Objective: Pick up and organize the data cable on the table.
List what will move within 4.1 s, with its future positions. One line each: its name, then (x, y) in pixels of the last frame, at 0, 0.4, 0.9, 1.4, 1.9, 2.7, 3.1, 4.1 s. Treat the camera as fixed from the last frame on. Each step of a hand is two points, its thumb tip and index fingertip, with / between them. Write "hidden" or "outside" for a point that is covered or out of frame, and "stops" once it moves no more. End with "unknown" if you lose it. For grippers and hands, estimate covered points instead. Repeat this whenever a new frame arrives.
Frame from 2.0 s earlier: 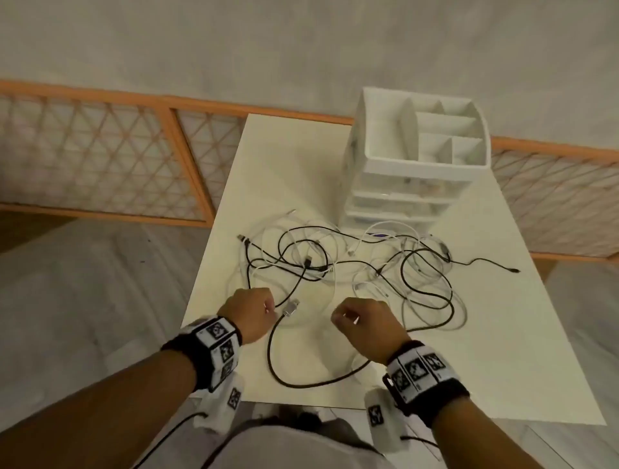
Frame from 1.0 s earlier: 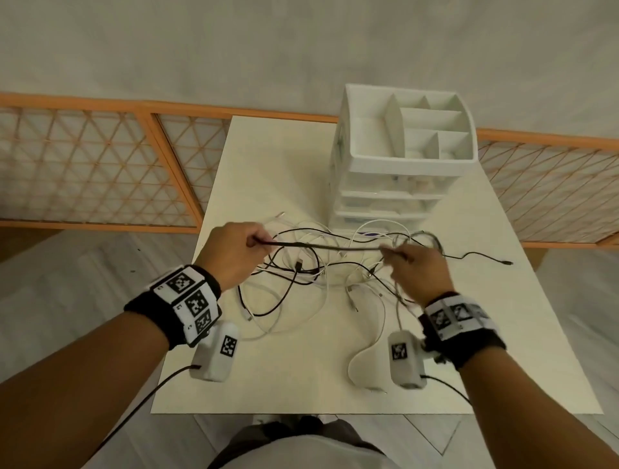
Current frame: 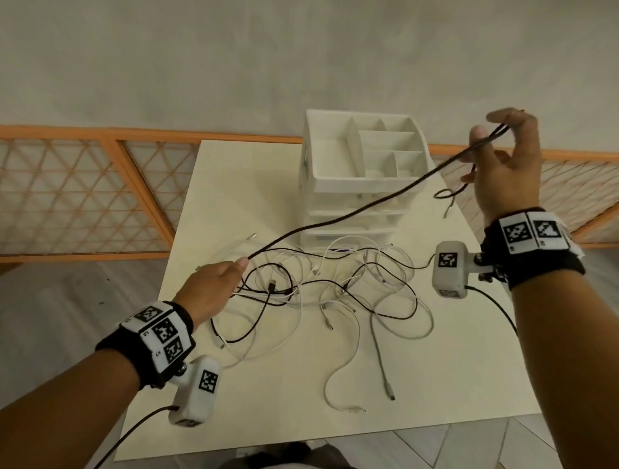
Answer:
bunch of black and white data cables: (353, 218) (337, 280) (337, 274) (331, 281) (333, 270) (325, 261) (322, 270) (323, 264)
left hand: (245, 257)/(230, 289) (246, 275)/(258, 284) (263, 297)/(269, 315) (280, 297)/(281, 310) (245, 270)/(252, 287) (234, 208)/(242, 212) (292, 227)/(298, 238) (225, 224)/(230, 245)
right hand: (482, 123)/(493, 116) (415, 261)/(417, 230) (404, 251)/(400, 241) (303, 352)/(287, 342) (417, 185)/(417, 178) (393, 232)/(387, 230) (359, 237)/(359, 224) (463, 184)/(462, 169)

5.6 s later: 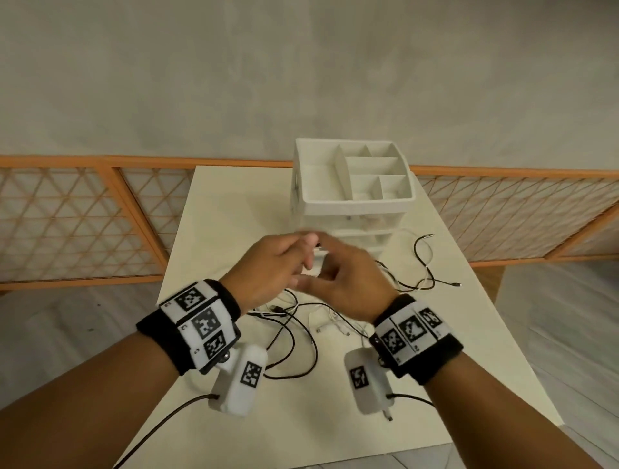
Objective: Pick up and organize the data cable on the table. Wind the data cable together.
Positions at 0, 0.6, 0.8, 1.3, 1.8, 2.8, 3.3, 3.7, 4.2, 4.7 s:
bunch of black and white data cables: (319, 308) (324, 283) (334, 299) (313, 280) (338, 263) (335, 278) (328, 280) (351, 256) (356, 281) (337, 287)
left hand: (309, 233)/(307, 266) (260, 305)/(260, 316) (266, 299)/(267, 310) (266, 245)/(273, 258) (257, 202)/(258, 227) (267, 307)/(243, 310) (327, 234)/(318, 267) (295, 262)/(265, 292) (325, 301)/(315, 319) (261, 319)/(258, 338)
right hand: (290, 274)/(298, 239) (371, 295)/(384, 263) (309, 351)/(318, 345) (330, 273)/(321, 274) (362, 303)/(364, 318) (446, 198)/(440, 194) (324, 261)/(318, 218) (429, 253)/(425, 246) (317, 314)/(320, 313) (333, 329)/(332, 309)

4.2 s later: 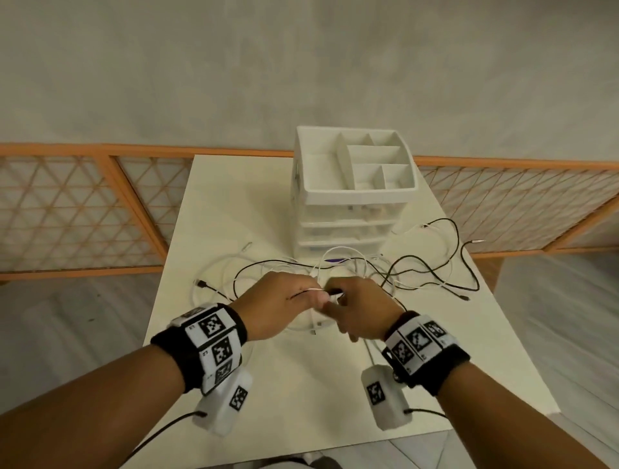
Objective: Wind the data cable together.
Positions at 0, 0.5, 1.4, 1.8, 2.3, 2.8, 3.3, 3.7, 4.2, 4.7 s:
bunch of black and white data cables: (358, 271) (338, 278) (297, 252) (331, 256) (374, 253) (368, 266) (352, 261) (352, 275) (333, 261) (337, 272)
left hand: (327, 291)/(317, 308) (262, 309)/(260, 327) (260, 214)/(275, 237) (268, 217)/(279, 228) (371, 215)/(378, 240) (316, 260)/(313, 278) (327, 250)/(330, 271) (292, 275)/(290, 295) (319, 248)/(316, 275) (314, 264)/(319, 289)
right hand: (319, 304)/(321, 303) (333, 319)/(333, 299) (322, 235)/(316, 232) (406, 170)/(404, 167) (409, 189)/(398, 184) (476, 167)/(469, 166) (344, 262)/(346, 272) (461, 184)/(456, 175) (333, 278)/(317, 273) (348, 262)/(339, 261)

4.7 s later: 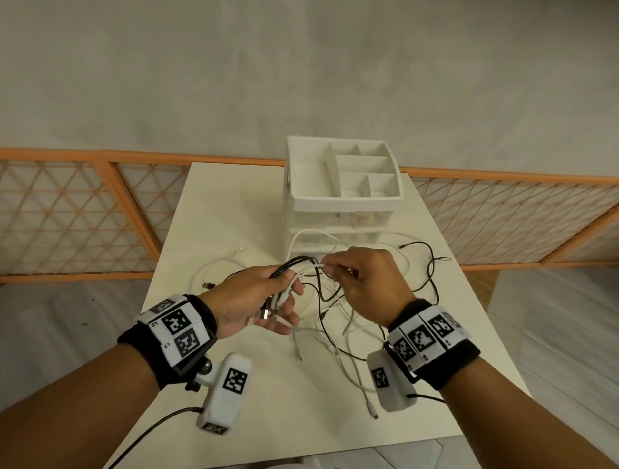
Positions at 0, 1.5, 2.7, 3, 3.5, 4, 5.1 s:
bunch of black and white data cables: (317, 276) (333, 275) (326, 270) (325, 262) (325, 271) (315, 263) (322, 269)
left hand: (295, 267)/(299, 291) (261, 289)/(259, 308) (304, 256)/(306, 273) (289, 244)/(291, 256) (264, 253)/(261, 272) (226, 242)/(226, 246) (264, 236)/(269, 258)
right hand: (329, 266)/(320, 265) (349, 346)/(358, 349) (345, 259)/(339, 259) (344, 254)/(344, 254) (390, 214)/(380, 219) (424, 230)/(428, 236) (390, 274)/(386, 234)

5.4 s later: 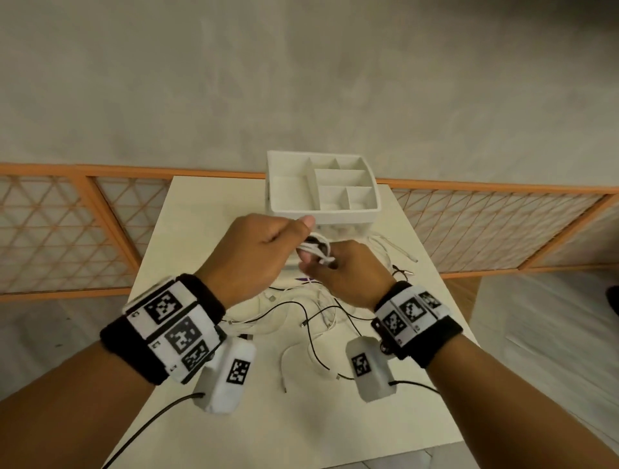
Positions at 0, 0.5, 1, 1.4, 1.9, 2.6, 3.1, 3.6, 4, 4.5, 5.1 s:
bunch of black and white data cables: (317, 253) (319, 262) (304, 286) (296, 302) (296, 287) (300, 279) (298, 279) (292, 268) (275, 288) (284, 283) (290, 286)
left hand: (311, 212)/(311, 257) (254, 290)/(244, 312) (249, 325)/(247, 341) (233, 339)/(223, 352) (265, 283)/(263, 298) (269, 264)/(271, 277) (271, 270)/(270, 280) (261, 246)/(255, 253) (229, 259)/(212, 279) (200, 249)/(193, 273) (211, 258)/(205, 272)
right hand: (303, 266)/(309, 274) (377, 259)/(385, 219) (297, 305)/(296, 278) (303, 368)/(302, 366) (339, 240)/(336, 243) (334, 257)/(326, 247) (260, 315)/(276, 309) (274, 328)/(291, 344) (339, 226)/(334, 249) (393, 218)/(385, 237) (377, 265)/(384, 234)

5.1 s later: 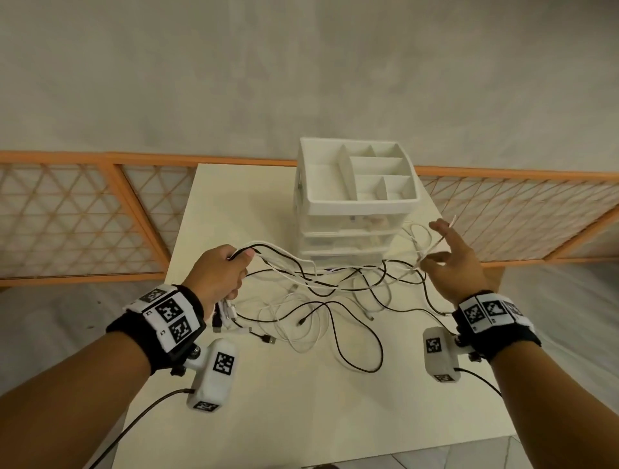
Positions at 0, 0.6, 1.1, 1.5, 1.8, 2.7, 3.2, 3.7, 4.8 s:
bunch of black and white data cables: (329, 278) (320, 284) (329, 272) (331, 278) (337, 277) (332, 268) (333, 276) (331, 268) (319, 263)
left hand: (250, 250)/(245, 264) (246, 269)/(235, 276) (305, 252)/(309, 262) (276, 259)/(276, 277) (275, 270)/(268, 293) (263, 309)/(263, 321) (306, 272)/(297, 288) (314, 257)/(310, 269) (290, 244)/(295, 260)
right hand: (418, 258)/(426, 226) (383, 249)/(378, 253) (348, 231)/(345, 237) (406, 262)/(403, 264) (460, 219)/(452, 212) (359, 280)/(361, 244) (343, 300)/(343, 295) (329, 288)/(326, 293) (327, 291)/(314, 290)

